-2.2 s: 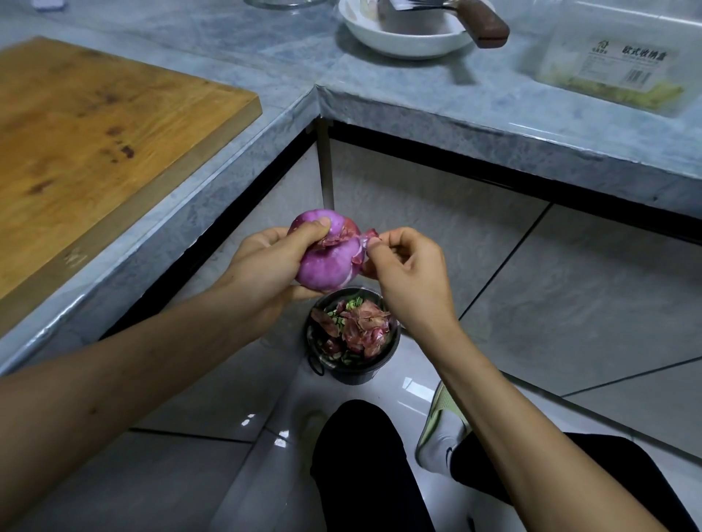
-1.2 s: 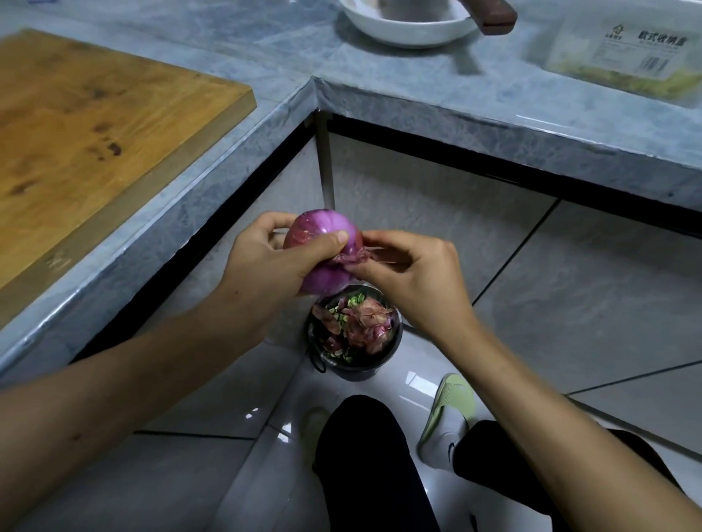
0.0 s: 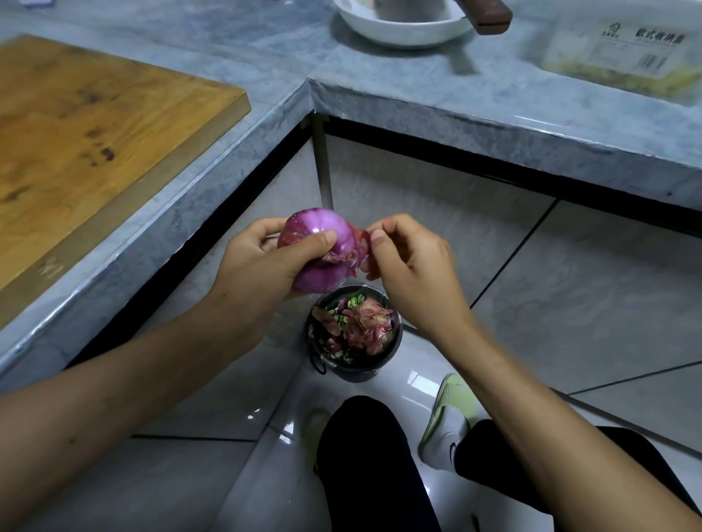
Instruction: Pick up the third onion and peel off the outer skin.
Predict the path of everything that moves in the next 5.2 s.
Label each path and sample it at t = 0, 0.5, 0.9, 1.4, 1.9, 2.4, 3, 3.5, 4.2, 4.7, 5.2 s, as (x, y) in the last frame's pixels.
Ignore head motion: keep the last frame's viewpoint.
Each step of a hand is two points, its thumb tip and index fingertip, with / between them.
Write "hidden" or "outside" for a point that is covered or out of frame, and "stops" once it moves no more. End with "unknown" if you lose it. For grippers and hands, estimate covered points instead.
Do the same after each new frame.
red onion: (319, 250) (322, 255) (326, 251) (323, 257) (312, 271) (318, 274) (321, 283) (314, 298) (341, 302) (355, 302) (356, 312)
left hand: (332, 236)/(308, 223) (332, 236)/(315, 232) (331, 234)/(323, 229) (326, 241)/(319, 233) (324, 240)/(318, 240) (325, 255)/(322, 247) (335, 285)/(325, 257) (308, 283)/(311, 283) (325, 277)/(341, 283) (340, 276)/(352, 283) (343, 290)/(357, 288)
right hand: (374, 232)/(368, 246) (357, 219)/(370, 245) (383, 208)/(359, 228) (360, 225)/(353, 256) (338, 236)/(337, 248) (348, 243)/(344, 249) (341, 250)/(343, 272) (361, 284)/(362, 288) (357, 290)/(349, 280) (374, 289)/(370, 298) (384, 281)/(390, 293)

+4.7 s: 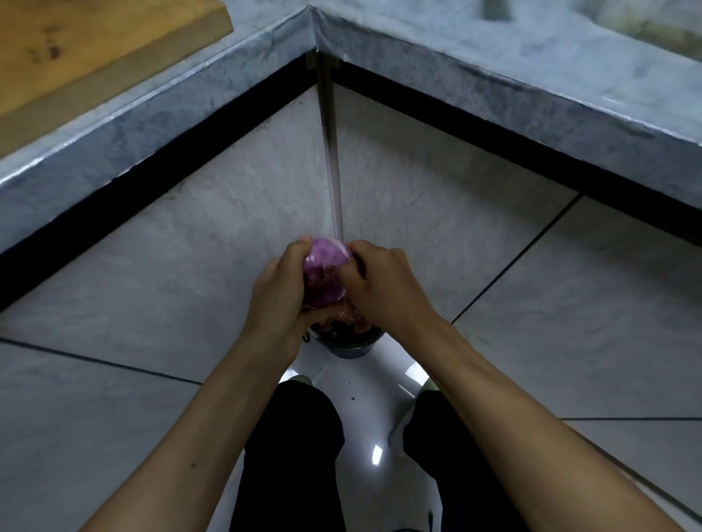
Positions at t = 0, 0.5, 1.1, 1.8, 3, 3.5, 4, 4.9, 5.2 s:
red onion: (325, 271) (324, 282) (292, 301) (330, 295) (313, 242) (322, 246) (337, 250) (324, 237) (326, 246)
left hand: (312, 239)/(328, 250) (313, 255)/(332, 257) (282, 279)/(303, 282) (313, 283)/(341, 283) (340, 276)/(289, 215) (356, 287)/(305, 219) (327, 230)/(338, 222) (318, 236)/(315, 218) (318, 248)/(316, 231)
right hand: (347, 261)/(343, 270) (365, 255)/(369, 270) (356, 277)/(356, 283) (348, 288)/(347, 262) (341, 226)/(342, 232) (363, 229)/(358, 234) (371, 224)/(371, 232) (328, 255)/(331, 215) (339, 264)/(350, 216)

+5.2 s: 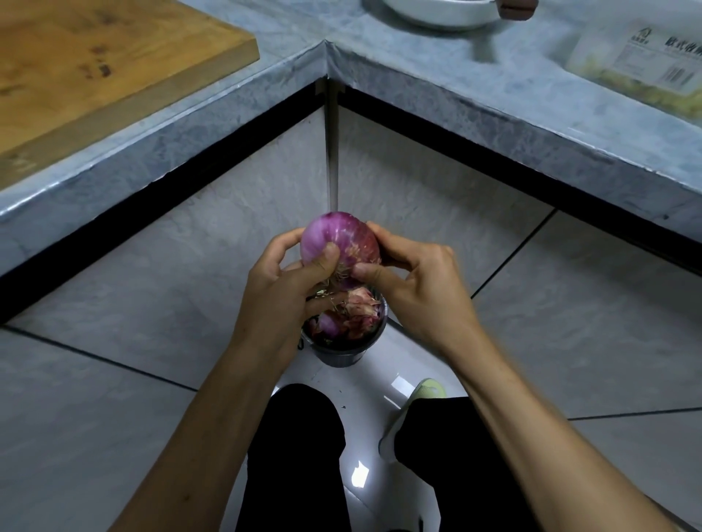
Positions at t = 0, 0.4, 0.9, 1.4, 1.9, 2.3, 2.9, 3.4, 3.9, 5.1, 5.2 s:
red onion: (340, 249) (332, 254) (333, 243) (335, 245) (337, 238) (336, 247) (332, 248) (331, 257) (331, 261) (336, 266) (336, 266)
left hand: (336, 249)/(329, 236) (328, 243)/(325, 234) (362, 286)/(320, 210) (363, 287)/(324, 206) (373, 278)/(318, 209) (370, 281)/(316, 213) (368, 279)/(322, 216) (358, 288)/(326, 232) (368, 297)/(342, 231) (370, 300)/(330, 229) (371, 303)/(329, 231)
right hand: (352, 264)/(361, 223) (358, 270)/(358, 228) (356, 243)/(356, 225) (359, 239)/(355, 220) (368, 241)/(356, 223) (359, 244)/(351, 238) (355, 241)/(351, 241) (360, 252)/(360, 260) (352, 253)/(354, 250) (353, 243)/(353, 241) (355, 238)/(353, 241)

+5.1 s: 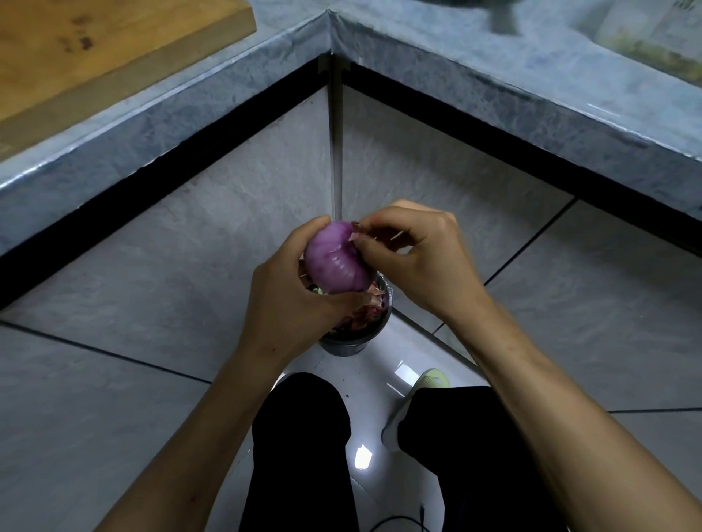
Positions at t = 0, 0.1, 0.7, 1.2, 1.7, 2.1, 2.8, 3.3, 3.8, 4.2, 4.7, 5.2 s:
red onion: (339, 259) (339, 259) (347, 280) (350, 282) (339, 275) (331, 275) (332, 277) (323, 260) (320, 264) (330, 259) (319, 248) (316, 235)
left hand: (375, 295)/(333, 219) (375, 299)/(331, 221) (341, 226)/(350, 233) (330, 233)/(342, 240) (335, 232)/(343, 231) (324, 245)/(333, 245) (297, 245)/(313, 244) (306, 228)/(315, 232) (301, 231)/(311, 232) (298, 231)/(314, 231) (282, 223)/(296, 221) (310, 217)/(302, 206)
right hand: (357, 234)/(357, 232) (359, 229)/(357, 232) (357, 239)/(352, 244) (354, 239)/(350, 244) (353, 229)/(345, 236) (335, 239)/(349, 252) (368, 241)/(363, 243) (338, 243)/(344, 254) (336, 240)/(347, 253) (353, 236)/(349, 241) (360, 231)/(350, 238) (343, 227)/(341, 230)

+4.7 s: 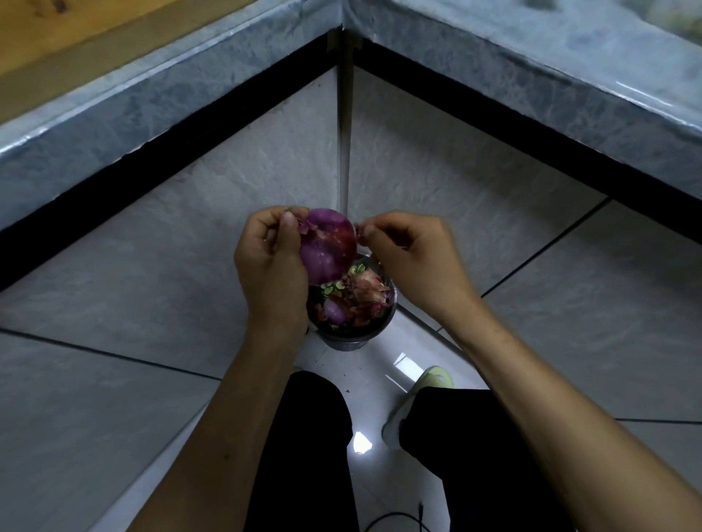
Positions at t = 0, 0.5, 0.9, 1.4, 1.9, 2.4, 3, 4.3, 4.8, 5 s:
red onion: (325, 246) (321, 233) (326, 213) (319, 218) (315, 228) (302, 250) (304, 242) (329, 251) (317, 248) (316, 253)
left hand: (285, 218)/(300, 216) (316, 213)/(307, 200) (319, 211)/(308, 169) (330, 236)/(304, 172) (318, 240)/(293, 185) (294, 254)/(291, 223) (302, 240)/(293, 222) (317, 245)/(312, 219) (320, 246)/(289, 213) (312, 251)/(286, 218)
right hand: (369, 229)/(358, 235) (352, 224)/(349, 227) (359, 206)/(359, 193) (362, 209)/(362, 205) (375, 209)/(365, 220) (365, 241)/(368, 250) (328, 243)/(325, 224) (369, 231)/(371, 235) (343, 241)/(346, 225) (359, 226)/(353, 234)

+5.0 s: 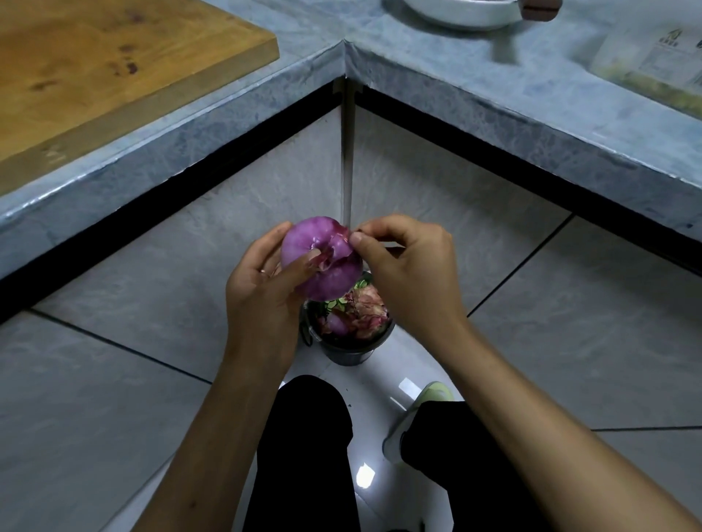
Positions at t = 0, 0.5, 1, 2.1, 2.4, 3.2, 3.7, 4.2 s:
red onion: (321, 258) (316, 262) (299, 272) (299, 257) (317, 256) (313, 266) (316, 270) (318, 276)
left hand: (318, 255)/(296, 230) (307, 267)/(306, 237) (297, 280)/(295, 250) (304, 252)/(285, 238) (318, 249)/(304, 228) (303, 267)/(293, 240) (316, 274)/(289, 239) (320, 284)/(294, 246)
right hand: (357, 235)/(352, 242) (364, 233)/(360, 238) (371, 237)/(369, 243) (343, 249)/(337, 234) (346, 245)/(343, 238) (346, 261)/(352, 256) (352, 262)/(351, 279) (351, 270)/(355, 293)

